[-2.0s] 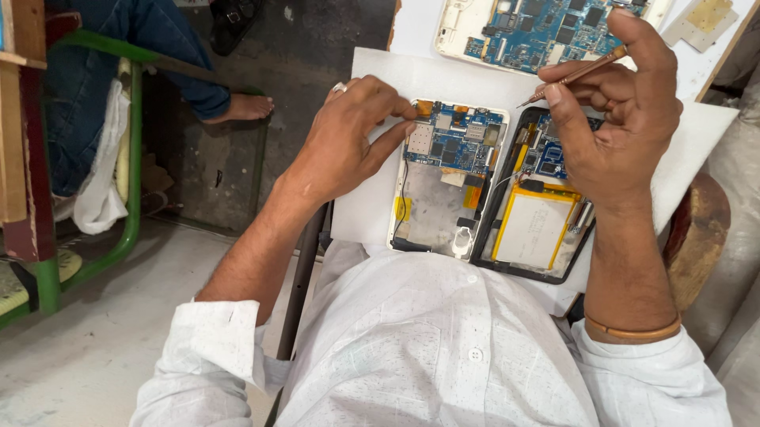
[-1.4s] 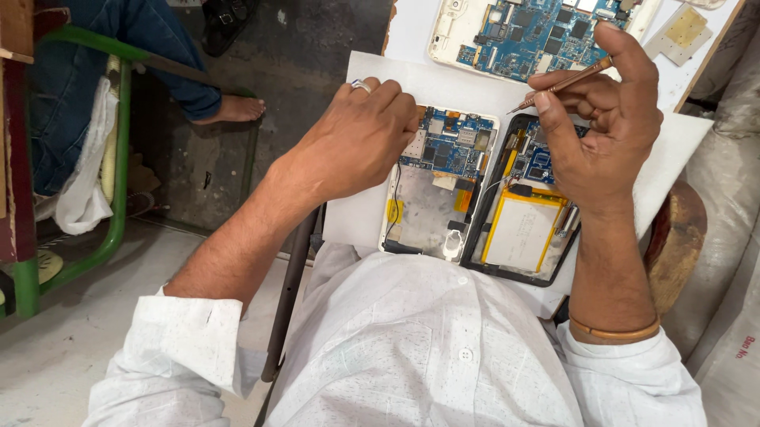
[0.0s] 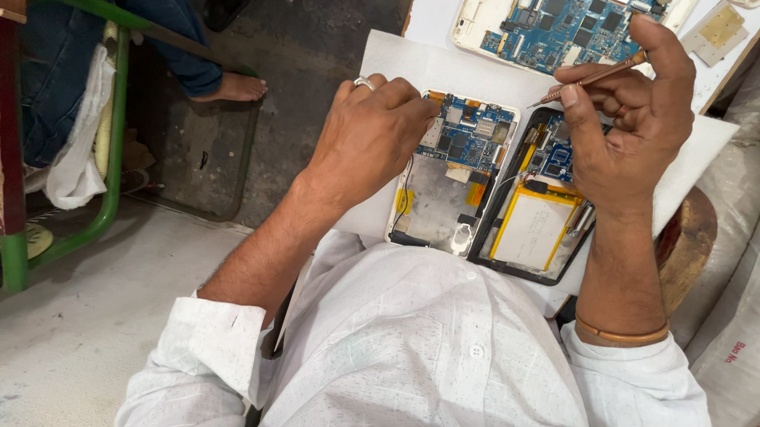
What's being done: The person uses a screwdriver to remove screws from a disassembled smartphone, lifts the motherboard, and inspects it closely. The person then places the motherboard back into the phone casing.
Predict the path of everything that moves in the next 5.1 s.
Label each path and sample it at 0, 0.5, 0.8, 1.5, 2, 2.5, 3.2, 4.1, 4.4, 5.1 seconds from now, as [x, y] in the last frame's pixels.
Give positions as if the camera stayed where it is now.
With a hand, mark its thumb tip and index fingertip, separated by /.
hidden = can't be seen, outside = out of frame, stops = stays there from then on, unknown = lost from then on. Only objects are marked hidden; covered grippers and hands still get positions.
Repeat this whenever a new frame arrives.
copper precision screwdriver: [587, 79] [588, 78] [552, 71] [483, 70] [474, 58] [466, 67] [507, 48] [483, 155] [473, 149] [473, 140]
left hand: [430, 122]/[432, 109] [430, 122]/[429, 104] [431, 164]/[409, 118] [434, 166]/[412, 127] [434, 165]/[416, 102] [431, 165]/[421, 111] [430, 167]/[423, 119] stops
right hand: [571, 92]/[635, 39] [573, 89]/[640, 35] [528, 89]/[584, 37] [470, 73]/[504, 26] [463, 60]/outside [454, 63]/[479, 16] [491, 50]/outside [467, 151]/[474, 138] [466, 152]/[466, 135] [475, 143]/[471, 127]

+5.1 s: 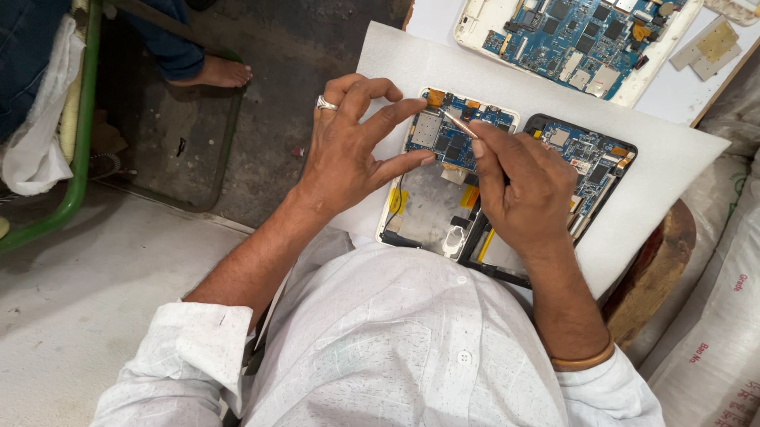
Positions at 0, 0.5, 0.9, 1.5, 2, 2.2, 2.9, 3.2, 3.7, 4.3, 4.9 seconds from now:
copper precision screwdriver: [474, 136] [483, 128] [485, 132] [484, 129] [493, 111] [506, 114] [548, 140] [547, 140] [561, 138] [563, 138] [556, 129]
small blue motherboard: [457, 133] [457, 133] [457, 133] [457, 133] [457, 133] [457, 133] [457, 133] [457, 133] [461, 133] [458, 168] [442, 197]
left hand: [429, 167]/[420, 112] [419, 94]/[428, 78] [425, 107]/[434, 88] [424, 104]/[434, 80] [420, 107]/[434, 70] [438, 111]/[439, 78] [443, 84]/[437, 69] [438, 82]/[447, 75] [435, 177]/[438, 87] [419, 186]/[426, 158] [400, 210]/[416, 192]
right hand: [476, 139]/[473, 123] [485, 134]/[484, 116] [488, 134]/[484, 121] [481, 131]/[480, 113] [495, 118]/[488, 94] [506, 115]/[502, 89] [551, 143]/[549, 123] [550, 145]/[548, 125] [567, 144]/[562, 124] [568, 144]/[563, 124] [561, 151]/[556, 131]

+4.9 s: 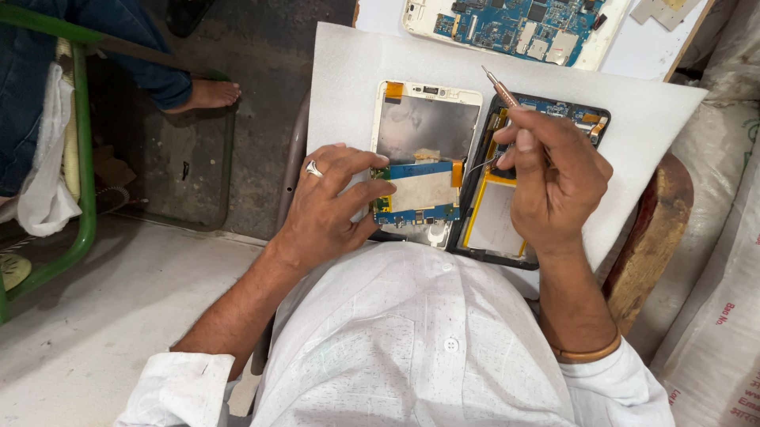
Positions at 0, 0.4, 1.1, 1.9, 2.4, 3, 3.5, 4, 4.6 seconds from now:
copper precision screwdriver: [515, 109] [581, 129] [536, 128] [496, 126] [483, 131] [488, 138] [492, 136] [494, 131] [500, 133]
small blue motherboard: [417, 192] [416, 177] [417, 132] [411, 134] [412, 138] [416, 145] [420, 153] [423, 168] [419, 151]
left hand: [379, 209]/[389, 191] [375, 191]/[370, 181] [373, 141]/[373, 123] [367, 144]/[365, 102] [367, 149]/[361, 110] [382, 171]/[364, 130] [398, 191]/[389, 137] [401, 203]/[402, 169] [397, 185]/[388, 128]
right hand: [524, 132]/[515, 112] [557, 162]/[568, 139] [602, 241]/[616, 225] [472, 156]/[473, 141] [460, 156]/[467, 143] [456, 157]/[468, 147] [457, 157]/[473, 151] [457, 165]/[470, 157] [471, 158]/[478, 142]

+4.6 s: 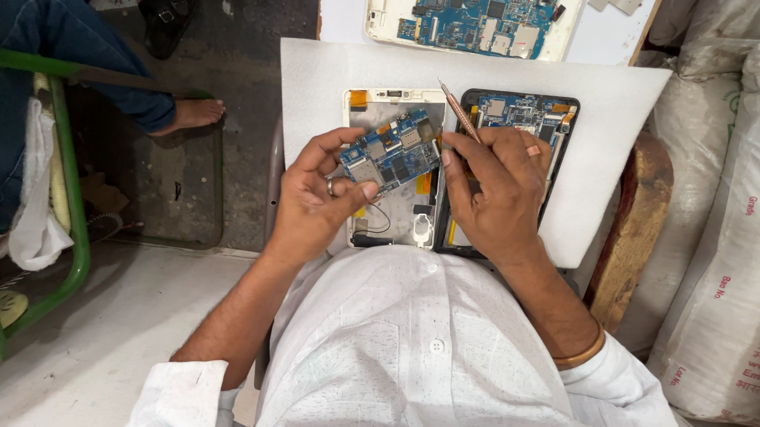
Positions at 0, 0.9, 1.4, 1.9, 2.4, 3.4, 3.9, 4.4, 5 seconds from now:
copper precision screwdriver: [470, 128] [506, 119] [509, 120] [486, 130] [482, 126] stops
small blue motherboard: [392, 153] [368, 149] [410, 172] [405, 162] [405, 159] [406, 164] stops
left hand: [375, 189]/[361, 132] [336, 158]/[329, 106] [375, 179]/[376, 127] [361, 165]/[366, 119] [358, 164]/[365, 117] [358, 164]/[368, 121] [359, 168]/[369, 124] stops
right hand: [445, 155]/[449, 139] [469, 151]/[473, 129] [480, 154]/[482, 129] [453, 166]/[461, 135] [422, 192]/[457, 131] [414, 206]/[455, 130] [415, 209]/[458, 133] [416, 206]/[455, 134] [413, 212]/[454, 132]

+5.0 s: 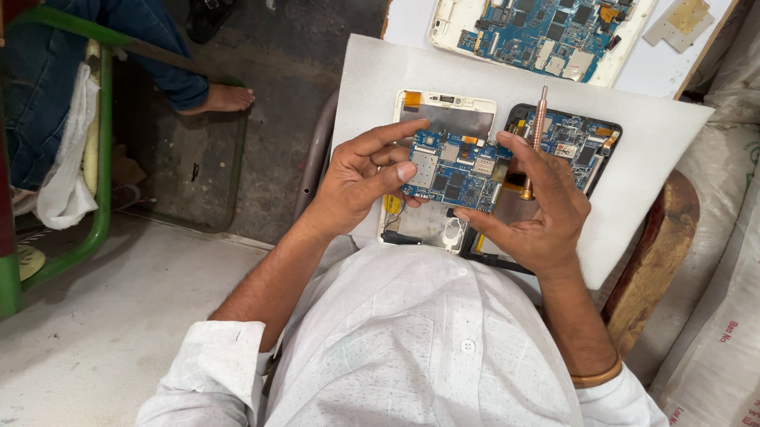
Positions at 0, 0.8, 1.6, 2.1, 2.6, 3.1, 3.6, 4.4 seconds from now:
left hand: [409, 168]/[423, 126] [410, 168]/[423, 125] [410, 167]/[425, 125] [411, 168]/[425, 125] [410, 167]/[423, 126] [409, 162]/[423, 125] [409, 163]/[421, 124] [403, 153]/[420, 117]
right hand: [455, 214]/[514, 140] [455, 215]/[511, 143] [456, 215]/[511, 143] [459, 206]/[513, 141] [459, 210]/[519, 139] [464, 205]/[525, 135] [468, 199]/[526, 135] [461, 208]/[521, 139]

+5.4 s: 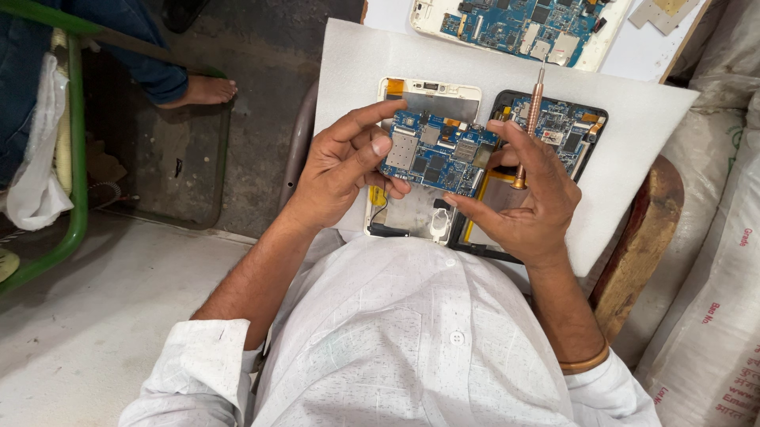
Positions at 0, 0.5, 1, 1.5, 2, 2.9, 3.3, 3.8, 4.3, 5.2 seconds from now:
copper precision screwdriver: [532, 125] [532, 124] [532, 126] [532, 127] [533, 127] [533, 128] [537, 133] [537, 137] [538, 135] [512, 146]
small blue motherboard: [437, 153] [439, 152] [439, 152] [439, 152] [442, 151] [442, 151] [438, 155] [439, 158] [440, 155] [451, 181]
left hand: [383, 140]/[403, 106] [382, 141]/[403, 106] [383, 142]/[400, 107] [383, 142]/[402, 106] [387, 144]/[404, 112] [386, 145]/[403, 113] [384, 143]/[403, 112] [385, 142]/[402, 113] [384, 142]/[402, 110] [415, 191]/[424, 171]
right hand: [446, 200]/[505, 127] [447, 199]/[504, 128] [447, 198]/[503, 128] [447, 200]/[506, 128] [454, 190]/[506, 124] [454, 192]/[509, 124] [451, 201]/[509, 132] [448, 210]/[507, 144] [453, 205]/[511, 138] [484, 180]/[501, 154]

